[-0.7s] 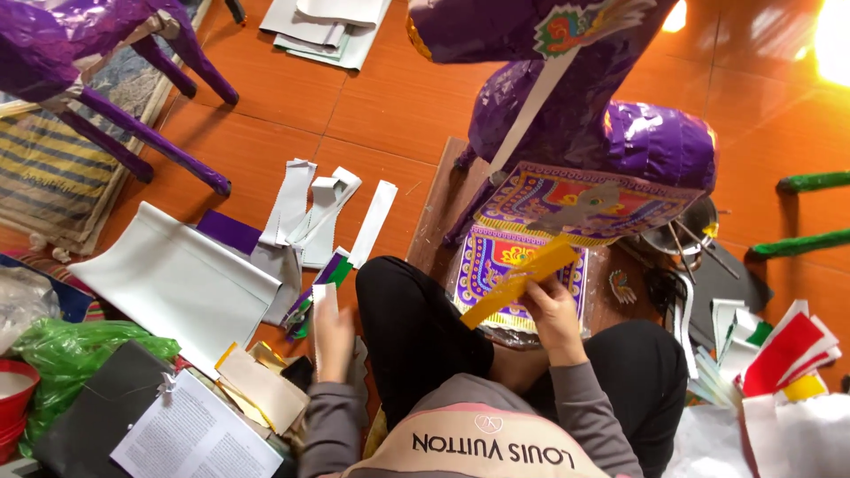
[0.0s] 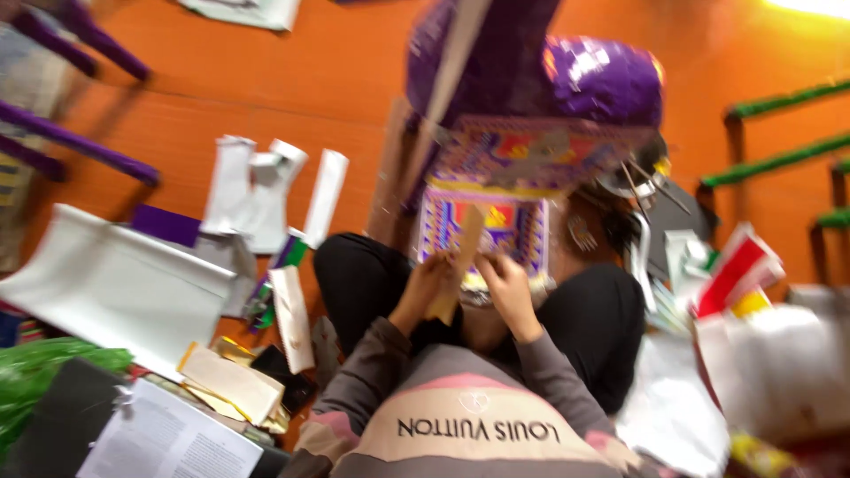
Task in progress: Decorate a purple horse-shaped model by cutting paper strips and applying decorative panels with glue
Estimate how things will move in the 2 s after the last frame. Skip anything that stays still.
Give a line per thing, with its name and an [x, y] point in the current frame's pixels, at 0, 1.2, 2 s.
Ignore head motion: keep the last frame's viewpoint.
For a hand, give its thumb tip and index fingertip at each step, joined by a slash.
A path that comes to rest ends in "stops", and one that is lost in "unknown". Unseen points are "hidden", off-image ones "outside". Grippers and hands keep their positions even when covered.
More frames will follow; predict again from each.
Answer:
yellow paper strip with white backing: [461, 262] [462, 245] [459, 238]
left hand: [450, 264]/[455, 259] [466, 257]/[468, 256] [465, 274]/[457, 254]
right hand: [475, 263]/[478, 249] [644, 203]/[644, 202] [556, 300]/[551, 290]

